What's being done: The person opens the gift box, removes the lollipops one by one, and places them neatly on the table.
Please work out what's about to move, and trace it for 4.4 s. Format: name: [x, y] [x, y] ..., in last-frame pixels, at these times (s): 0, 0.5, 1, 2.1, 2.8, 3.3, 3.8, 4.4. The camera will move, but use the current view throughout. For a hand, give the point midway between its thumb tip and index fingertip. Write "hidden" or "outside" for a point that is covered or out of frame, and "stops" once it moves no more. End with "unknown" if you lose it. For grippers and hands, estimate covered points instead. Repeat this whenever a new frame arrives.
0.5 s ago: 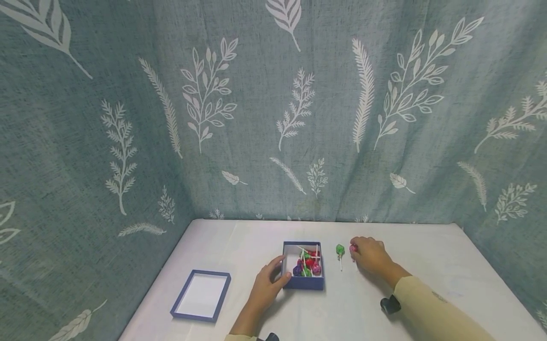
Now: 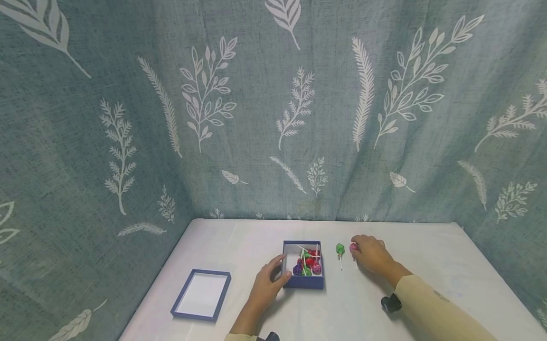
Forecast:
purple lollipop: [297, 270] [297, 270] [297, 270] [294, 267] [294, 265] [296, 255] [305, 246] [325, 234]
right hand: [344, 245] [333, 246] [305, 255] [286, 266] [283, 267] [283, 254] [294, 245] [313, 234]

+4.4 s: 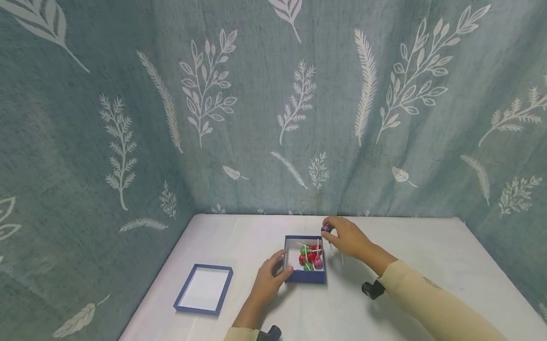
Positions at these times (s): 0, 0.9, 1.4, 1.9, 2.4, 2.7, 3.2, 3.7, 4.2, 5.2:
purple lollipop: [327, 230] [362, 235] [369, 238] [369, 241] stops
right hand: [315, 230] [350, 233] [357, 238] [358, 240] [358, 241] [358, 241] [360, 242] [361, 243] [361, 238] [306, 242]

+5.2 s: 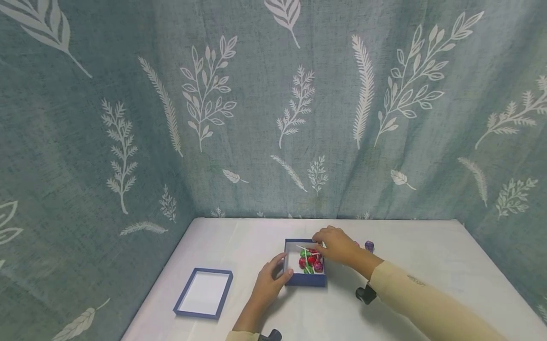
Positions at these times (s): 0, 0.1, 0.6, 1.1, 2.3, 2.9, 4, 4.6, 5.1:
red lollipop: [303, 262] [303, 262] [303, 262] hidden [299, 263] [298, 262] [298, 253] [303, 249] [325, 242]
right hand: [306, 244] [301, 246] [289, 255] [290, 259] [288, 263] [288, 263] [286, 251] [292, 246] [314, 241]

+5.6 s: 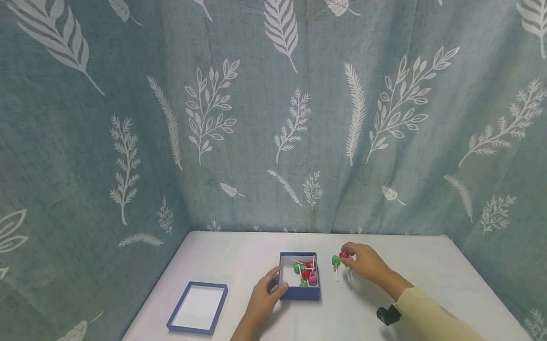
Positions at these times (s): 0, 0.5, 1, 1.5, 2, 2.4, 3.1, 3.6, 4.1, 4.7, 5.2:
red lollipop: [344, 256] [361, 255] [376, 255] stops
right hand: [333, 255] [350, 255] [364, 254] [367, 253] [366, 254] [367, 255] [367, 256] [368, 256] [364, 256] [341, 259] [315, 259]

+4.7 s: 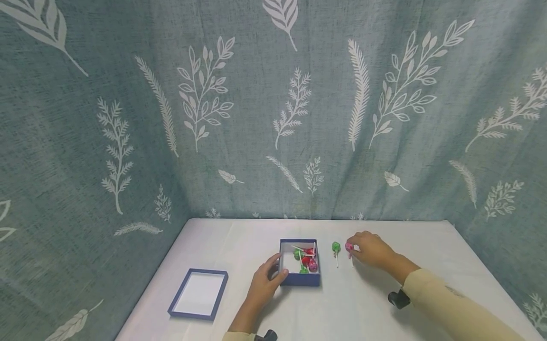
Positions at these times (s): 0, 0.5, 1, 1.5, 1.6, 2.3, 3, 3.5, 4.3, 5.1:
green lollipop: [303, 270] [303, 270] [303, 270] [303, 270] [303, 270] [301, 268] [298, 267] [297, 266] [294, 264] [297, 255]
right hand: [341, 247] [315, 248] [302, 251] [293, 257] [293, 258] [293, 267] [287, 268] [278, 258] [283, 262] [285, 256]

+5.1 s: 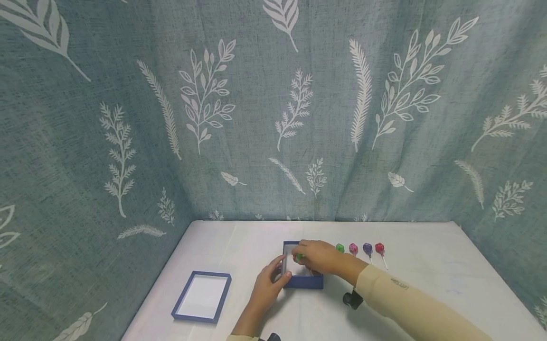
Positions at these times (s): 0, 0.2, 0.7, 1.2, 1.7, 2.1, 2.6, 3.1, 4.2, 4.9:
green lollipop: [300, 258] [301, 254] [309, 248] [321, 242] [341, 247] [360, 244] [375, 243] [388, 243] [396, 247] [397, 249]
right hand: [288, 258] [290, 254] [297, 244] [308, 240] [329, 243] [348, 240] [362, 239] [375, 239] [384, 244] [388, 248]

